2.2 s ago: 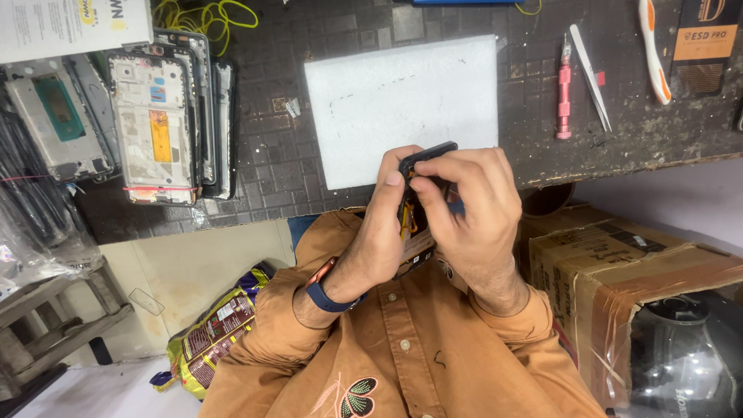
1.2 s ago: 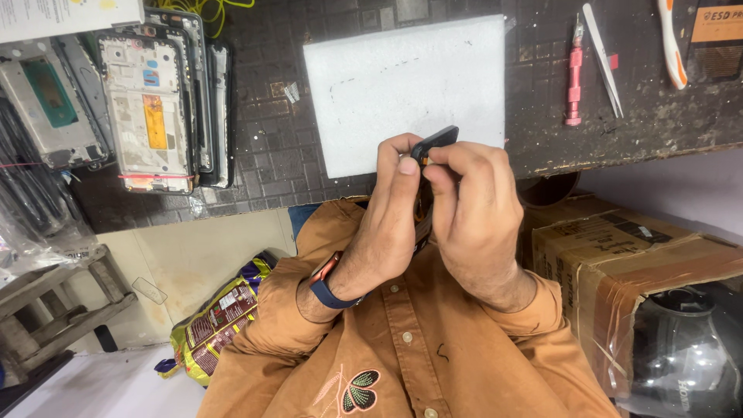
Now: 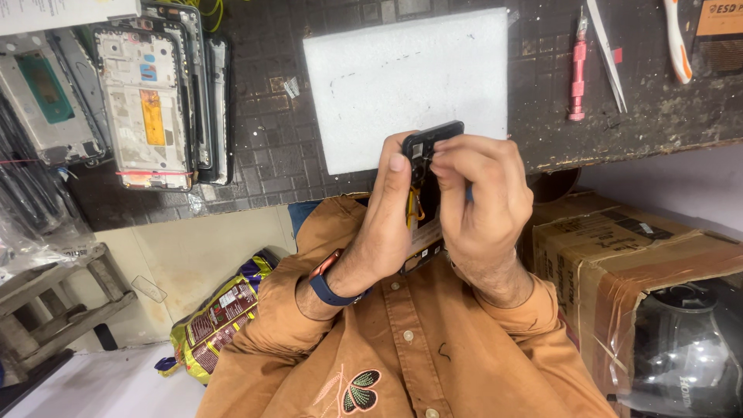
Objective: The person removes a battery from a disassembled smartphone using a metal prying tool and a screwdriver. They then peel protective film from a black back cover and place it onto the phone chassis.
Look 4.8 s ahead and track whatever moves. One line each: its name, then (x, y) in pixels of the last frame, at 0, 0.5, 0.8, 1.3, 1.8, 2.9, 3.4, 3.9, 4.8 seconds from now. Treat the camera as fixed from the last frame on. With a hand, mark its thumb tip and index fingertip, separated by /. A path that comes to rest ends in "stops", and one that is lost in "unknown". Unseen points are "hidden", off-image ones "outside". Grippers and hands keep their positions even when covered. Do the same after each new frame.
opened smartphone chassis with battery: (427, 195) (429, 202) (428, 204) (427, 206) (426, 206) (414, 164) (408, 108) (411, 121) (428, 121)
left hand: (391, 156)/(433, 143) (394, 157)/(440, 149) (393, 158)/(437, 145) (393, 161)/(438, 147) (394, 160)/(437, 147) (374, 144)/(409, 118) (347, 169)/(318, 140) (361, 157)/(325, 122) (400, 184)/(336, 119)
right hand: (438, 151)/(446, 150) (434, 164)/(448, 164) (431, 169)/(440, 170) (428, 170)/(441, 151) (428, 160)/(434, 150) (440, 178)/(433, 156) (448, 89)/(427, 77) (440, 86)/(411, 81) unknown

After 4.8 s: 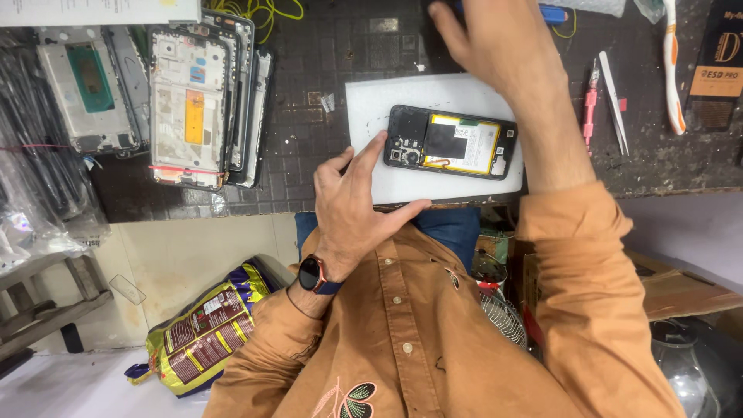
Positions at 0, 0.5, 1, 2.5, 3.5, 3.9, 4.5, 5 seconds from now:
black phone back cover: hidden hidden hidden (568, 109) (564, 115) (647, 148) (616, 104) (584, 112)
left hand: (425, 205)/(377, 138) (426, 206)/(377, 143) (426, 203)/(379, 141) (535, 123)/(514, 120) (516, 138)/(510, 144) (523, 108)/(517, 128) (531, 133)/(545, 89) (531, 127)/(528, 119)

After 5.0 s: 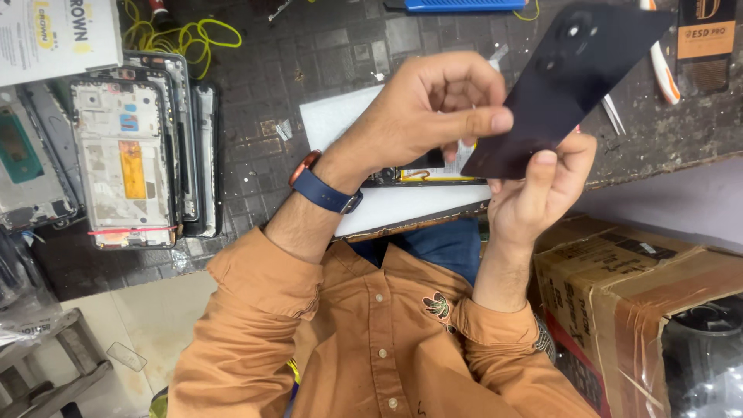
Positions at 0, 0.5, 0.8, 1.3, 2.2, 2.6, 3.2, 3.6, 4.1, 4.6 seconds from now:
black phone back cover: (557, 93) (539, 118) (536, 123) (538, 126) (549, 100) (494, 97) (457, 104) (498, 110) (504, 91) (527, 86)
left hand: (500, 121)/(496, 111) (494, 138)/(486, 133) (497, 156)/(478, 150) (500, 178)/(480, 164) (495, 121)/(502, 105) (492, 144)/(518, 46) (460, 93)/(506, 64) (495, 108)/(503, 97) (484, 81)/(485, 69) (481, 72)/(467, 75)
right hand: (552, 159)/(541, 151) (534, 167)/(528, 159) (543, 166)/(533, 161) (558, 156)/(542, 148) (564, 166)/(554, 171) (481, 165)/(496, 170) (538, 171)/(545, 150) (558, 182)/(536, 144) (516, 168)/(519, 134) (543, 167)/(542, 129)

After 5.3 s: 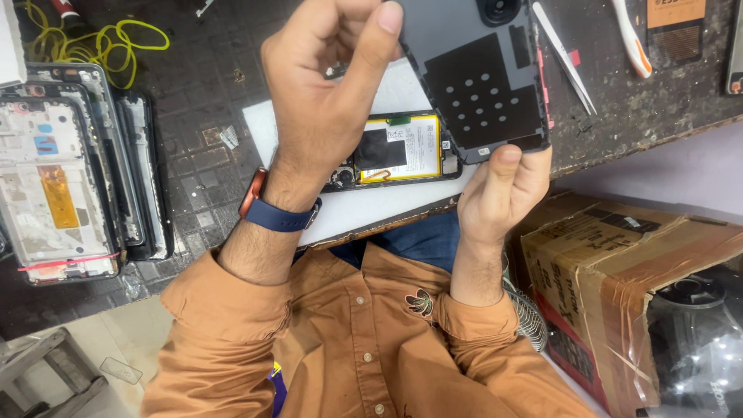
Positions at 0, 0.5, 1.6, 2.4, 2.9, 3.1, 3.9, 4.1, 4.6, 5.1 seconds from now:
black phone back cover: (478, 67) (468, 87) (504, 103) (460, 145) (472, 148) (476, 146) (483, 145) (482, 146) (554, 62) (565, 75)
left hand: (391, 17)/(391, 22) (372, 59)/(360, 68) (321, 4)/(324, 18) (402, 72)/(393, 69) (381, 94)/(373, 88) (380, 100)/(372, 92) (389, 100)/(385, 91) (385, 103)/(378, 96) (409, 49)/(405, 43) (421, 125)/(423, 119)
right hand: (512, 155)/(509, 115) (532, 155)/(523, 130) (551, 177)/(551, 150) (543, 175)/(529, 163) (576, 158)/(559, 134) (587, 137)/(552, 125) (590, 144)/(555, 146) (593, 145)/(556, 144) (533, 191)/(554, 80) (508, 131)/(541, 92)

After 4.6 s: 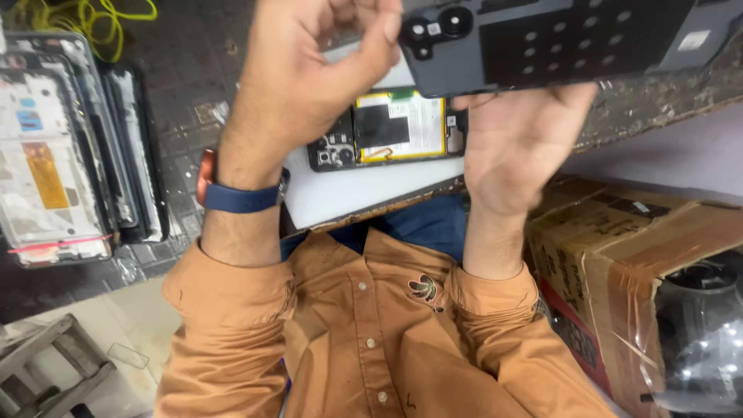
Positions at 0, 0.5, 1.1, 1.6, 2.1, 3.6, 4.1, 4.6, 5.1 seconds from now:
black phone back cover: (557, 37) (569, 53) (578, 62) (589, 51) (581, 54) (584, 58) (577, 57) (595, 60) (589, 56)
left hand: (401, 28)/(397, 21) (416, 110)/(419, 104) (402, 79)/(405, 74) (396, 55)/(399, 47) outside/(263, 53) (434, 111)/(439, 93) (449, 131)/(435, 118) (394, 118)/(391, 102) (393, 34)/(368, 36)
right hand: (535, 178)/(557, 58) (509, 115)/(543, 73) (511, 111)/(531, 82) (547, 99)/(565, 69) (539, 100)/(545, 66) (535, 108)/(558, 75) (535, 104)/(555, 73) (557, 103)/(572, 76) (550, 104)/(565, 74)

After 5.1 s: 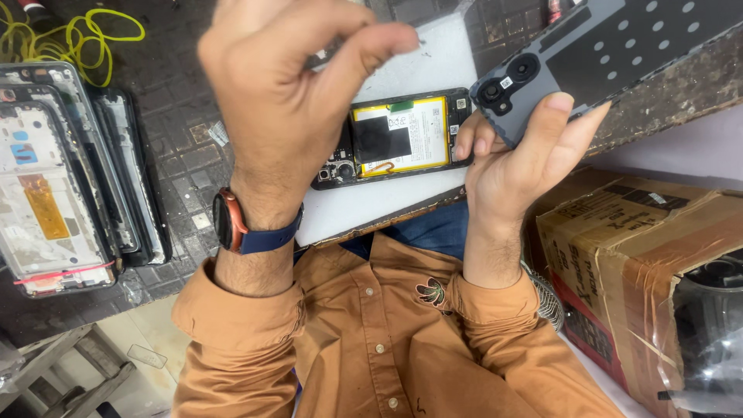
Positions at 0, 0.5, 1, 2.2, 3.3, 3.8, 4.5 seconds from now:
black phone back cover: (609, 46) (579, 44) (545, 47) (481, 117) (475, 141) (496, 168) (439, 184)
left hand: (395, 33)/(368, 36) (336, 3)/(332, 6) outside/(331, 15) (441, 150)/(426, 130) (443, 177)/(440, 155) (452, 195)/(464, 166) (483, 158)/(451, 165)
right hand: (565, 100)/(582, 66) (539, 91)/(541, 67) (514, 101)/(513, 73) (555, 99)/(597, 83) (566, 112)/(572, 111) (618, 126)/(626, 133) (573, 152)/(556, 147)

